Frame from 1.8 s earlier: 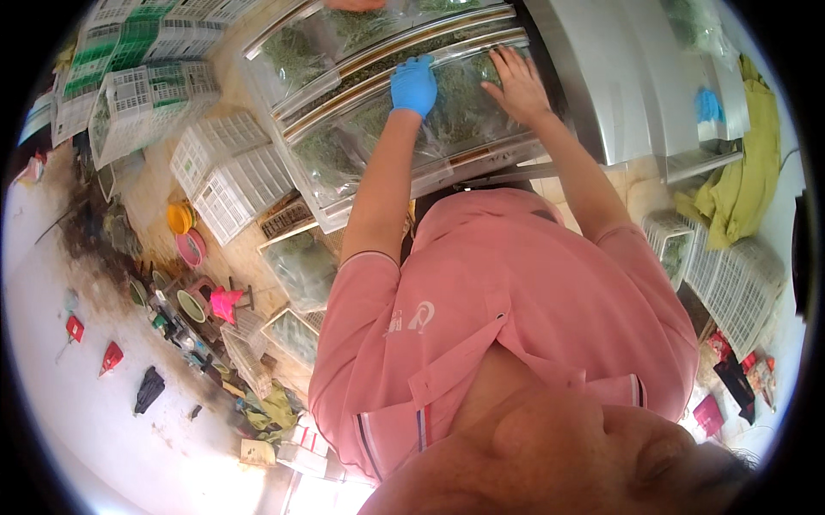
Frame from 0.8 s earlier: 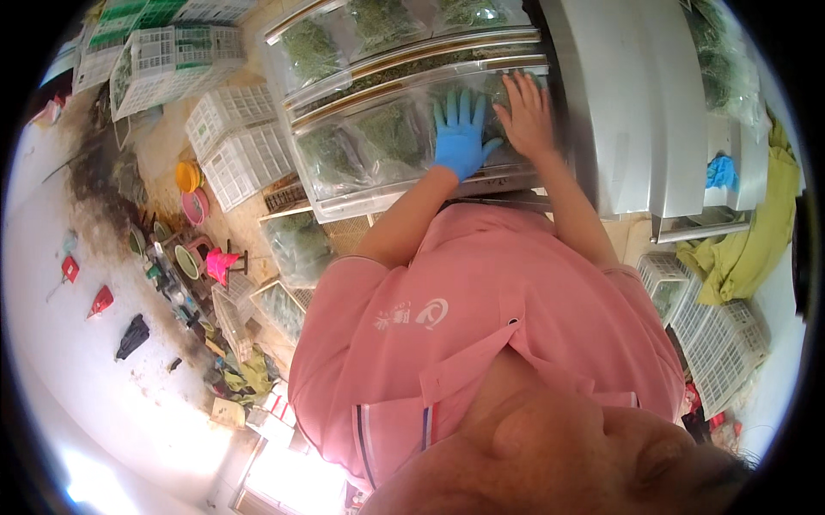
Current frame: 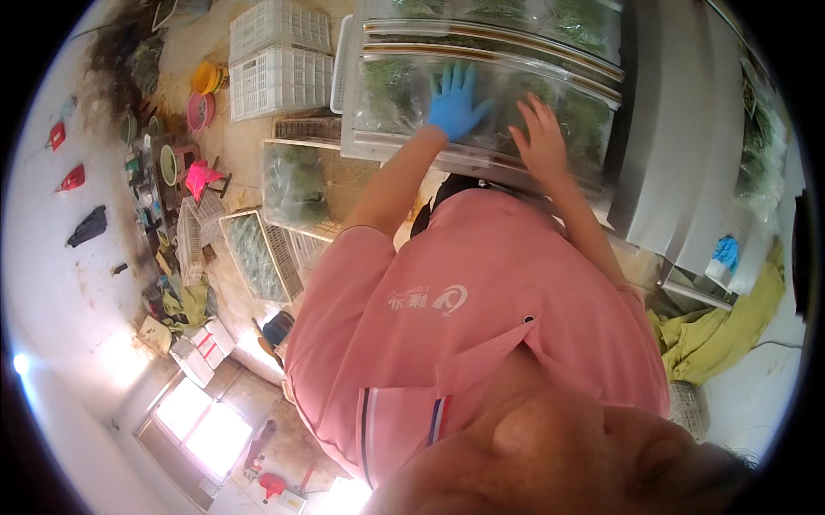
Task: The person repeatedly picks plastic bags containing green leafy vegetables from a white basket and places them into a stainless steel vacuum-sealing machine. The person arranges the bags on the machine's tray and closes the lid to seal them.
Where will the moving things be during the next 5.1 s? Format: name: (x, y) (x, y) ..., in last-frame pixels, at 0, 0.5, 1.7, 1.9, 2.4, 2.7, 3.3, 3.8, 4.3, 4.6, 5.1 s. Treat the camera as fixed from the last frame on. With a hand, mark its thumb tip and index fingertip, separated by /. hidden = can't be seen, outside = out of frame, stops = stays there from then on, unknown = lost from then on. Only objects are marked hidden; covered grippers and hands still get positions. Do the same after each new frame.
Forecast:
stainless steel vacuum sealer lid: (703, 148) (703, 148) (703, 148) (703, 148) (645, 161) (578, 138) (500, 82) (502, 71) (515, 54) stops
bunch of sealed bags of greens: hidden hidden hidden hidden hidden hidden (698, 213) (698, 213) (707, 216) (706, 194) (727, 216)
left hand: (487, 101)/(466, 64) (425, 83)/(410, 52) (470, 191)/(475, 174) (467, 200)/(464, 184) (506, 300)/(506, 294) (511, 287)/(515, 276) (425, 188)/(421, 182) (532, 236)/(529, 205) (658, 198)/(657, 151) (663, 164)/(658, 116) (691, 217)/(708, 175)
right hand: (514, 128)/(522, 105) (520, 193)/(524, 184) (549, 245)/(556, 243) (697, 315)/(709, 307) (686, 294)/(688, 309) (591, 266)/(598, 271) (477, 212)/(481, 209) (526, 240)/(533, 221) (637, 317)/(642, 314) (644, 316)/(646, 313) (721, 238)/(730, 233)

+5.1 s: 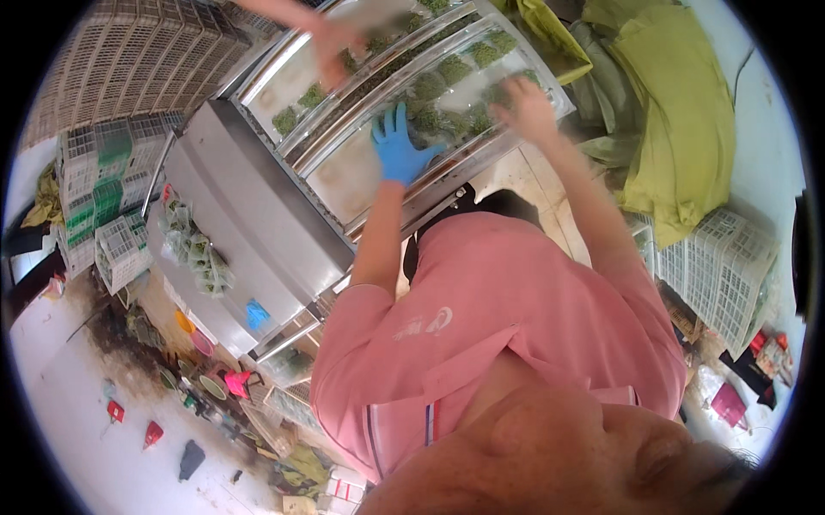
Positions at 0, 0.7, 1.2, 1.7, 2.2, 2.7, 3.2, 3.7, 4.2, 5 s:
bunch of sealed bags of greens: (458, 93) (462, 92) (501, 74) (544, 26) hidden hidden hidden hidden hidden hidden
left hand: (439, 149)/(395, 103) (437, 129)/(395, 87) (485, 99)/(453, 58) (535, 25)/(503, 6) (459, 177)/(447, 177) (487, 202)/(476, 201) (498, 258)/(492, 258) (541, 279)/(543, 275) (521, 278)/(522, 273) (525, 276)/(527, 271)
right hand: (497, 109)/(503, 87) (477, 97)/(466, 64) (524, 101)/(513, 54) (550, 44)/(561, 37) (492, 118)/(479, 112) (534, 42)/(525, 30) (516, 132)/(489, 103) (501, 124)/(468, 87) (497, 111)/(465, 78) (503, 122)/(472, 84)

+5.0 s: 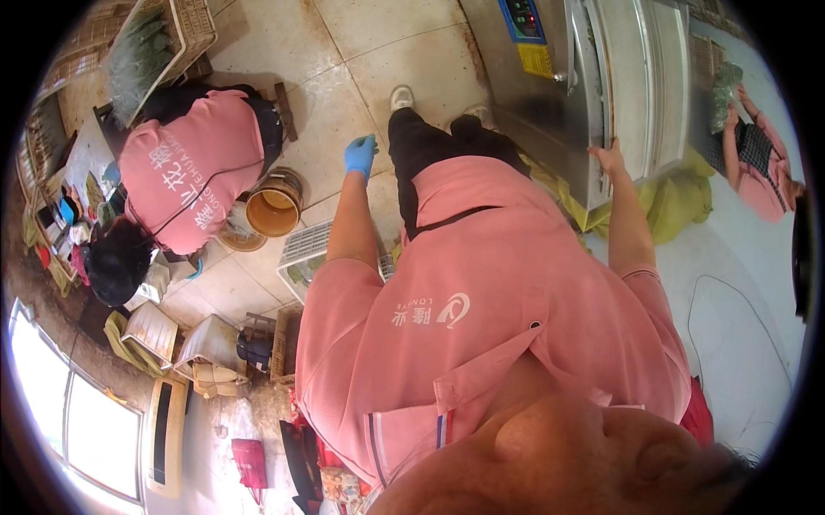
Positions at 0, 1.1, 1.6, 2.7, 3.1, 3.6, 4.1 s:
small clear bag of greens: hidden hidden hidden hidden hidden (645, 147) (622, 155)
left hand: (372, 135)/(373, 137) (365, 131)/(364, 134) (389, 90)/(384, 93) (340, 140)/(340, 144) (455, 57)/(453, 57) (605, 134)/(597, 131) (618, 155)/(620, 147)
right hand: (590, 149)/(616, 138) (589, 149)/(619, 134) (586, 155)/(614, 136) (585, 152)/(618, 143) (622, 168)/(615, 164) (642, 165)/(639, 159) (616, 183)/(612, 182)

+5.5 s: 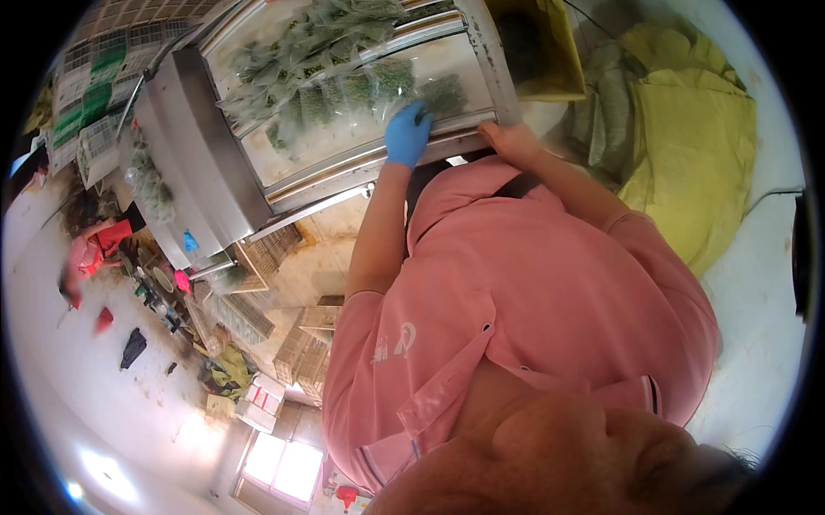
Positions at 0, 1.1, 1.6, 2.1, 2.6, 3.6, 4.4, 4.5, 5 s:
small clear bag of greens: (442, 97) (457, 89) stops
small clear bag of greens: (393, 80) (393, 80) (415, 85) (404, 90) (409, 107) hidden (402, 108) stops
small clear bag of greens: (357, 90) (357, 90) (357, 90) (357, 90) (357, 90) (381, 99) (364, 117) stops
left hand: (430, 115)/(424, 104) (400, 121)/(395, 105) (393, 119)/(396, 114) (387, 106)/(381, 96) (396, 122)/(394, 114) (365, 135)/(371, 129) (356, 134)/(351, 125) (355, 135)/(350, 127) (335, 150)/(327, 148)
right hand: (487, 137)/(482, 130) (434, 106)/(437, 112) (433, 93)/(430, 95) (439, 117)/(445, 104) (449, 138)/(446, 121) (401, 104)/(400, 106) (398, 145)/(403, 135) (399, 146)/(401, 139) (387, 153)/(388, 147)

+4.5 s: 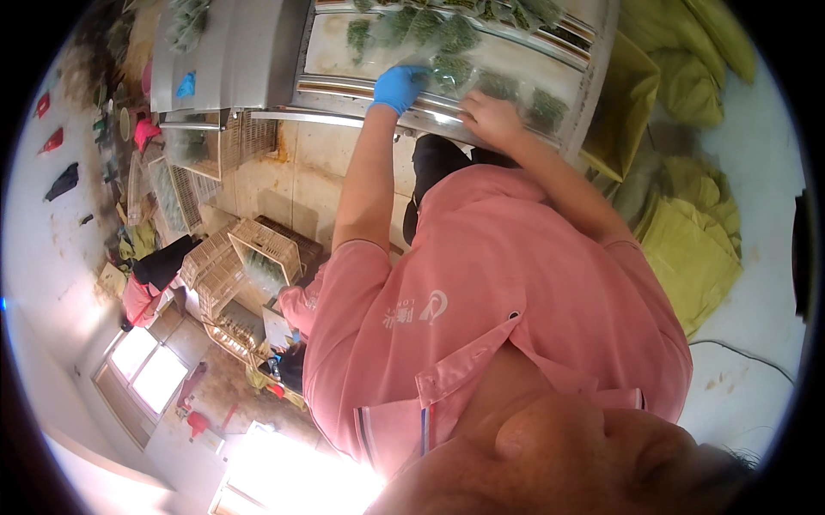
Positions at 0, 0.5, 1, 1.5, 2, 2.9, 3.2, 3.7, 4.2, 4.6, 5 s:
small clear bag of greens: (456, 35) (456, 35) (418, 31) (427, 75) (403, 64) (390, 61) stops
small clear bag of greens: (425, 27) (425, 27) (425, 27) (425, 27) (425, 27) (425, 27) (389, 50) (376, 54) (352, 61) stops
small clear bag of greens: (360, 35) (360, 35) (360, 35) (360, 35) (360, 35) (360, 35) (360, 35) (360, 35) (360, 35) (340, 33) (333, 60)
left hand: (424, 81)/(424, 72) (404, 81)/(396, 74) (408, 47)/(404, 47) (409, 84)/(417, 79) (392, 79)/(394, 71) (372, 41)/(367, 42) (358, 44)/(364, 40) (357, 58)/(355, 47) (324, 50)/(322, 46) (324, 35)/(329, 30) (325, 71)/(326, 59)
right hand: (464, 116)/(469, 112) (454, 114)/(457, 110) (444, 50)/(444, 53) (448, 92)/(453, 85) (426, 95)/(432, 91) (388, 68)/(386, 70) (387, 61)/(382, 66) (389, 77)/(398, 74) (380, 101)/(382, 97) (355, 87)/(362, 91) (346, 58)/(349, 66)

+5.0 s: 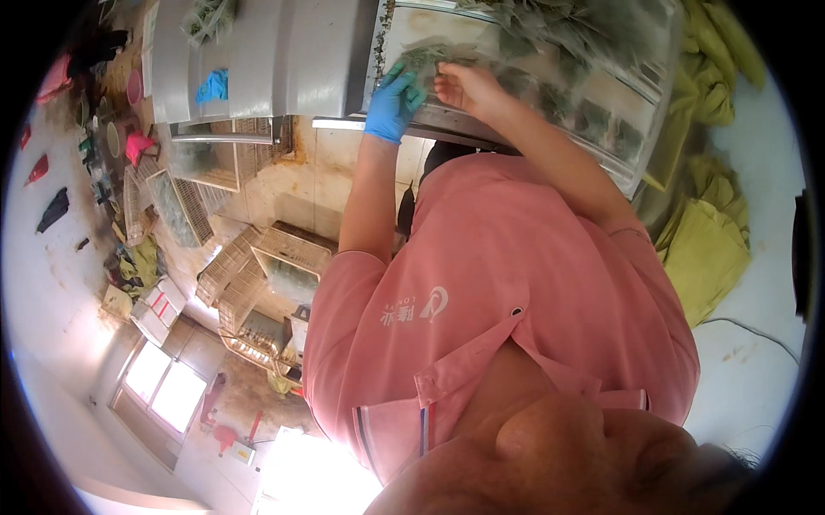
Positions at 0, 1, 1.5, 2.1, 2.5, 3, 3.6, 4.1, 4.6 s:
small clear bag of greens: hidden hidden (476, 12) (476, 12) (462, 21) (429, 26) (434, 28) (447, 26) (422, 20)
left hand: (410, 75)/(404, 59) (396, 59)/(396, 45) (413, 107)/(420, 93) (450, 58)/(439, 44) (439, 22)/(437, 17) (411, 22)/(403, 20) (404, 10)/(395, 14) (442, 10)/outside (471, 26)/(466, 24)
right hand: (440, 64)/(439, 73) (440, 82)/(442, 66) (472, 116)/(473, 110) (478, 90)/(477, 84) (501, 17)/(493, 3) (453, 13)/(452, 8) (469, 15)/(461, 4) (480, 69)/(476, 63) (540, 38)/(535, 25)

